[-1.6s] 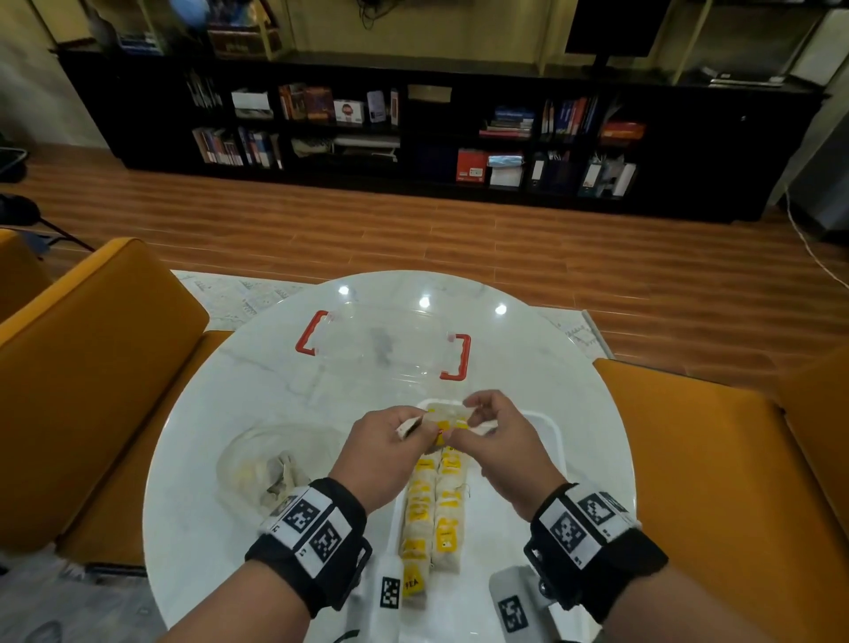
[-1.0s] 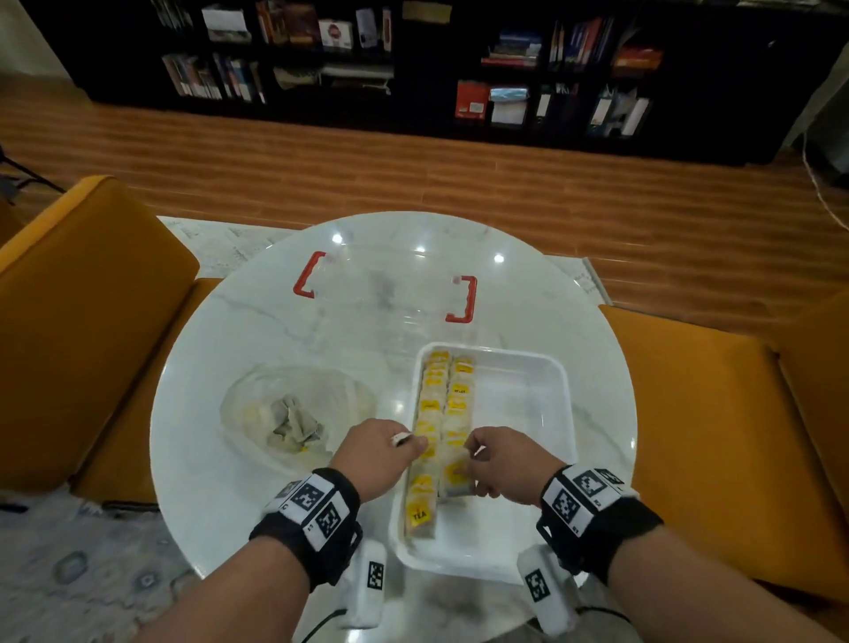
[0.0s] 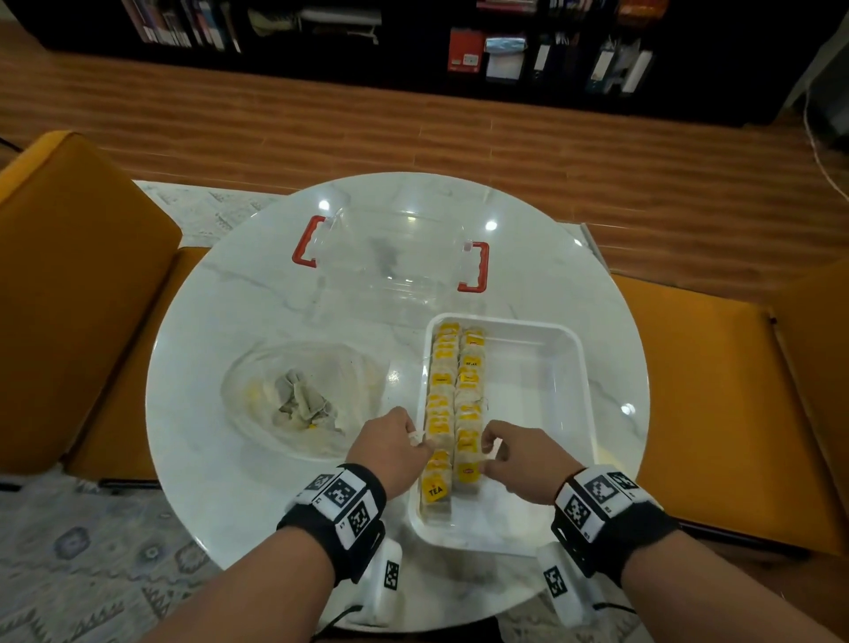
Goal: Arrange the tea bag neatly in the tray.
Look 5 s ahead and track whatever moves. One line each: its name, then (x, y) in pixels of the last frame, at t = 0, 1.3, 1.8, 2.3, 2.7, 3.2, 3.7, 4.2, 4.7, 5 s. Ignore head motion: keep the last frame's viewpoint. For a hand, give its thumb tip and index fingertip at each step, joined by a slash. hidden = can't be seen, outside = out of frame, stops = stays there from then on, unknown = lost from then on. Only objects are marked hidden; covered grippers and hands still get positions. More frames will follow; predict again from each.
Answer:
yellow-tagged tea bag: (467, 473) hidden (465, 455) stops
yellow-tagged tea bag: (415, 437) hidden hidden hidden hidden (413, 404) (440, 335) (458, 297) (477, 282) (453, 325)
left hand: (435, 432)/(412, 434) (434, 447)/(411, 436) (433, 447)/(410, 438) (433, 446)/(412, 435) (437, 446)/(410, 434) (373, 327)/(447, 387) (449, 381)/(437, 328) (463, 380)/(469, 382) (471, 357)/(470, 366) (435, 310)/(431, 325)
right hand: (478, 460)/(484, 454) (447, 474)/(462, 464) (464, 498)/(456, 484) (452, 484)/(457, 471) (448, 470)/(453, 460) (422, 392)/(407, 377) (446, 314)/(441, 317) (462, 275)/(456, 276) (481, 256)/(472, 257) (464, 286)/(446, 301)

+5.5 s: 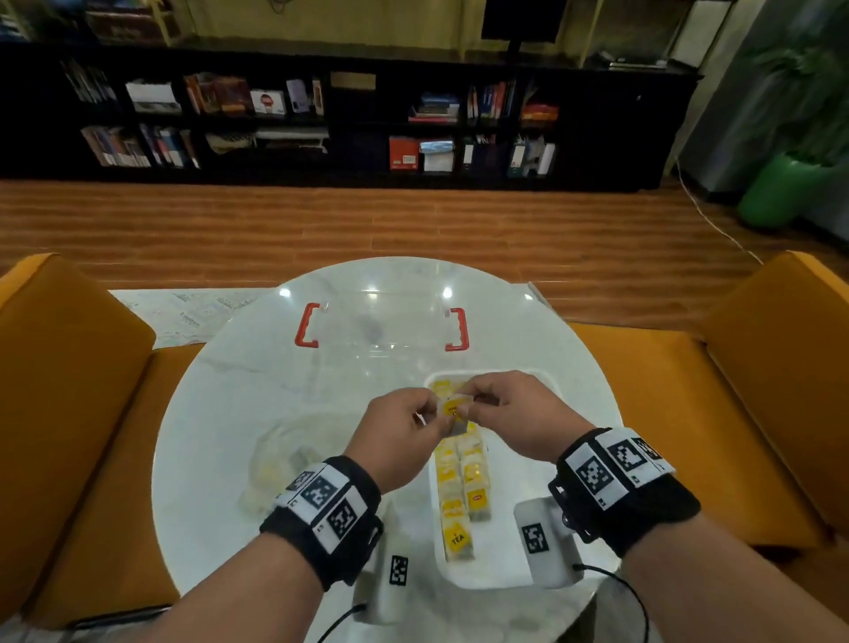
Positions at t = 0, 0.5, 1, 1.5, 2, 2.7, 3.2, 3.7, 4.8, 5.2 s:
yellow-tagged tea bag: (454, 412) (492, 519) (476, 507) (477, 493) stops
clear plastic bag: (295, 459) (295, 459) (295, 459) (295, 459) (295, 459) (275, 446) (302, 424) (331, 431) (357, 462) (357, 462)
bunch of tea bags: hidden hidden hidden hidden (326, 467) (326, 467) (358, 463) (354, 472) (328, 436) (333, 449)
left hand: (453, 413)/(441, 424) (458, 469)/(448, 481) (448, 476)/(431, 475) (458, 471)/(443, 476) (306, 464)/(294, 440) (285, 487)/(285, 438) (335, 473)/(346, 447) (327, 466)/(339, 453) (343, 417)/(348, 421) (335, 418)/(341, 417)
right hand: (457, 402)/(450, 408) (492, 501)/(489, 503) (484, 500)/(486, 499) (475, 475)/(496, 459) (392, 475)/(375, 457) (355, 451)/(339, 399) (360, 450)/(344, 401) (367, 452)/(346, 402) (353, 423)/(348, 414) (358, 433)/(347, 398)

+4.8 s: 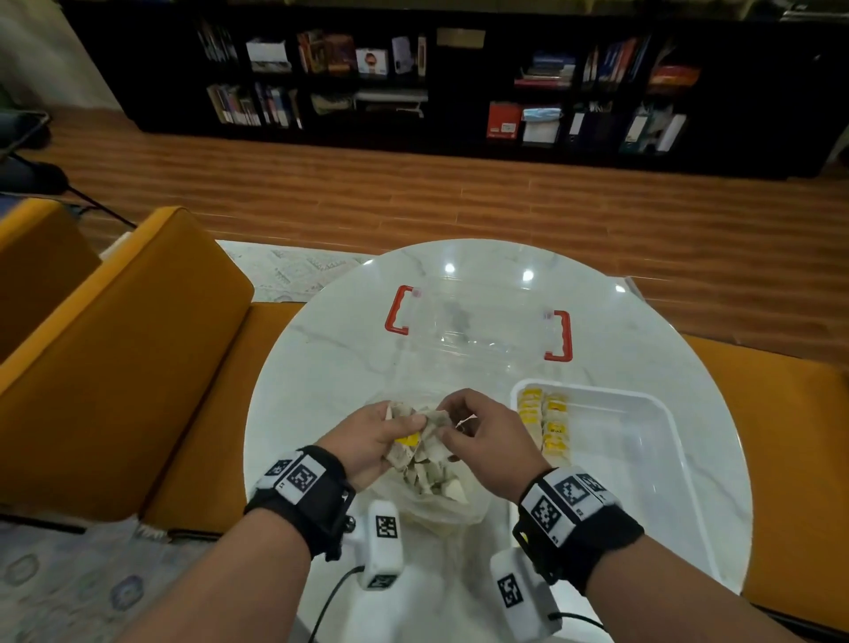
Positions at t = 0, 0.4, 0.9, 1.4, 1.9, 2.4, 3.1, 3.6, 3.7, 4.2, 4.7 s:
bunch of tea bags: (414, 437) (415, 448) (413, 453) (392, 436) (461, 417) (515, 492) (509, 511) (505, 515) (504, 515) (506, 520) (515, 512)
yellow-tagged tea bag: hidden hidden (430, 431) (459, 404) (509, 412) (576, 518) (542, 587) (542, 584) (543, 582) (538, 581) (558, 591)
left hand: (431, 421)/(435, 425) (421, 417)/(426, 416) (417, 400)/(433, 424) (415, 424)/(418, 416) (514, 419)/(499, 424) (548, 503)/(541, 502) (539, 518)/(533, 521) (532, 519)/(521, 521) (528, 521)/(517, 522) (532, 527)/(522, 530) (507, 434)/(531, 478)
right hand: (441, 429)/(438, 419) (445, 441)/(438, 402) (437, 417)/(426, 414) (460, 381)/(458, 382) (505, 390)/(500, 394) (574, 504)/(579, 504) (538, 562)/(539, 556) (540, 552)/(569, 555) (553, 582)/(576, 582) (556, 611)/(532, 595) (551, 490)/(539, 485)

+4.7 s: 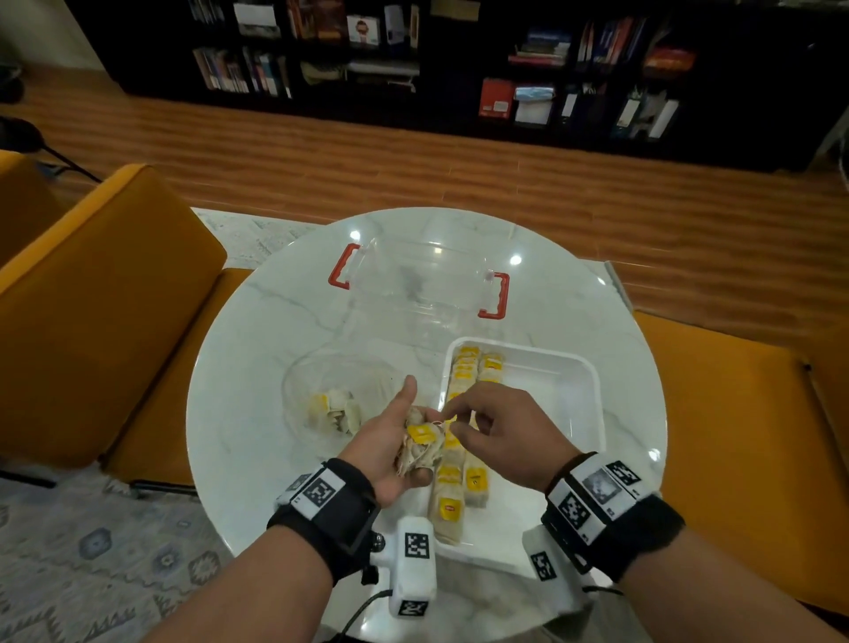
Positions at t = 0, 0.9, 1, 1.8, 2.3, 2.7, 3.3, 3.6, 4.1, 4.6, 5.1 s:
bunch of tea bags: (419, 445) (420, 430) (420, 429) (421, 419) (422, 421) (415, 435) (398, 377) (412, 411) (400, 391) (428, 396) (408, 410)
yellow-tagged tea bag: hidden hidden hidden hidden (430, 405) (432, 403) (464, 363) (472, 364) (493, 374) (465, 396) (489, 509)
left hand: (416, 374)/(439, 417) (439, 392)/(447, 403) (438, 389)/(452, 401) (432, 377)/(446, 389) (435, 378)/(451, 388) (428, 377)/(449, 391) (438, 378)/(432, 376) (442, 422)/(439, 425) (430, 374)/(430, 381) (468, 402)/(463, 405) (444, 414)/(437, 410)
right hand: (449, 425)/(438, 419) (455, 412)/(455, 406) (446, 412)/(439, 400) (432, 399)/(427, 383) (437, 407)/(432, 394) (439, 390)/(446, 389) (473, 347)/(468, 348) (474, 340)/(474, 345) (498, 355)/(493, 346) (470, 382)/(469, 388) (490, 494)/(493, 499)

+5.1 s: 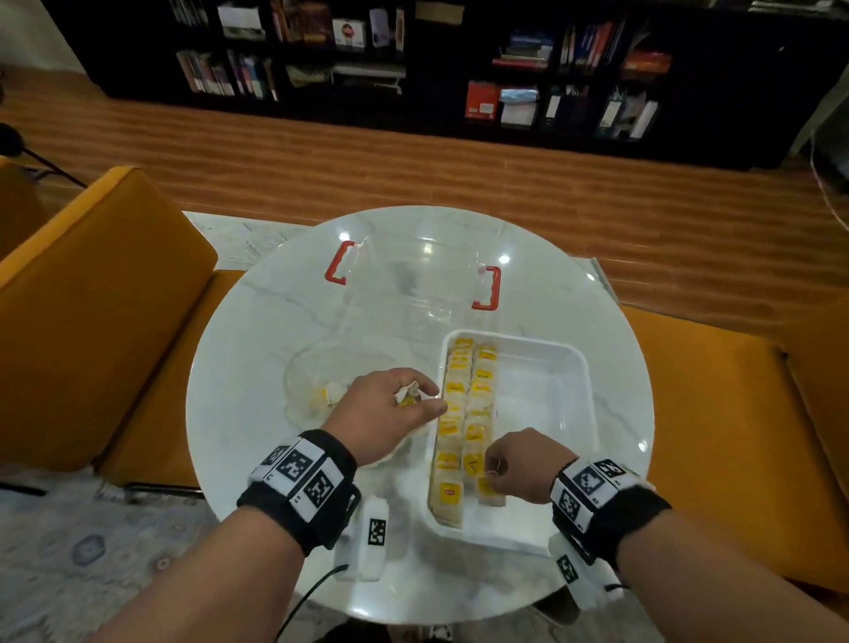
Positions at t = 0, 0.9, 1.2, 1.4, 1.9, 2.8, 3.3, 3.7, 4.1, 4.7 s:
bunch of tea bags: (409, 395) (412, 374) (403, 339) (389, 364) (409, 410) (451, 344) (455, 319) (464, 320) (461, 336) (478, 342)
yellow-tagged tea bag: hidden hidden hidden hidden (446, 364) (487, 350) (494, 299) (502, 323) (517, 338) (516, 324)
left hand: (444, 398)/(437, 394) (452, 379)/(445, 381) (438, 318)/(435, 324) (410, 318)/(410, 326) (422, 363)/(422, 378) (479, 351)/(484, 353) (493, 320)/(477, 294) (501, 326)/(494, 331) (498, 327)/(493, 352) (514, 332)/(510, 356)
right hand: (488, 476)/(491, 481) (447, 467)/(442, 413) (411, 420)/(399, 418) (445, 370)/(447, 402) (459, 320)/(459, 354) (506, 290)/(499, 317) (509, 283)/(501, 307) (511, 282)/(502, 305) (503, 279)/(499, 298) (558, 257)/(495, 254)

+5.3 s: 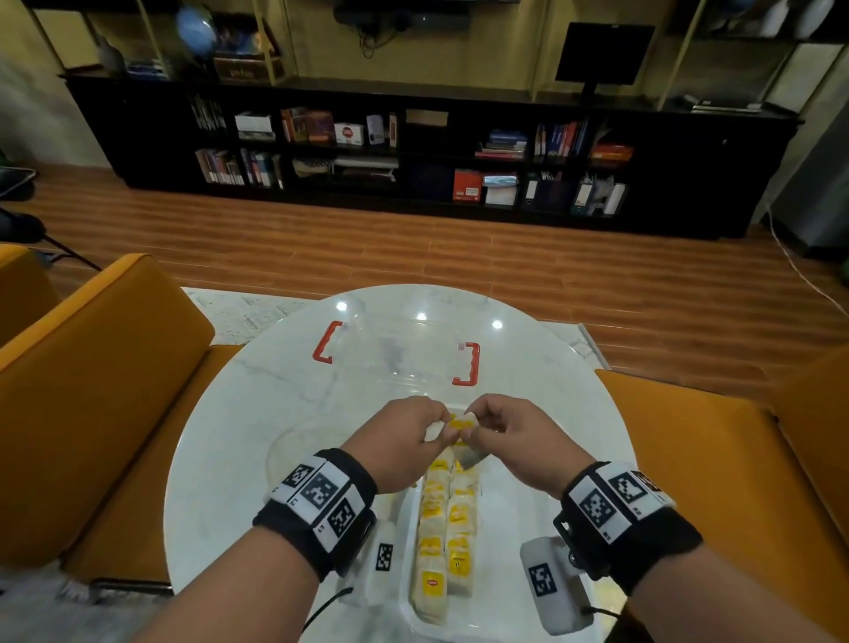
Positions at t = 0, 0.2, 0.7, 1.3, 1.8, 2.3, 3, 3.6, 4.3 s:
bunch of tea bags: (434, 430) (425, 463) (406, 512) (395, 523) (412, 455) (409, 480) (416, 482) (422, 484) hidden
yellow-tagged tea bag: (464, 437) (468, 484) (468, 582) (456, 578) stops
yellow-tagged tea bag: hidden hidden hidden hidden hidden (415, 450) (451, 419) (445, 456) (459, 456)
left hand: (458, 421)/(452, 425) (448, 456)/(446, 461) (426, 505)/(423, 508) (414, 513)/(414, 519) (446, 453)/(436, 470) (406, 407)/(435, 446) (467, 430)/(468, 410) (434, 442)/(454, 457) (453, 438)/(462, 459)
right hand: (460, 432)/(462, 432) (462, 472)/(468, 474) (474, 567)/(464, 567) (467, 565)/(465, 567) (399, 533)/(397, 487) (448, 397)/(453, 433) (474, 377)/(475, 411) (483, 435)/(463, 430) (460, 445)/(467, 416)

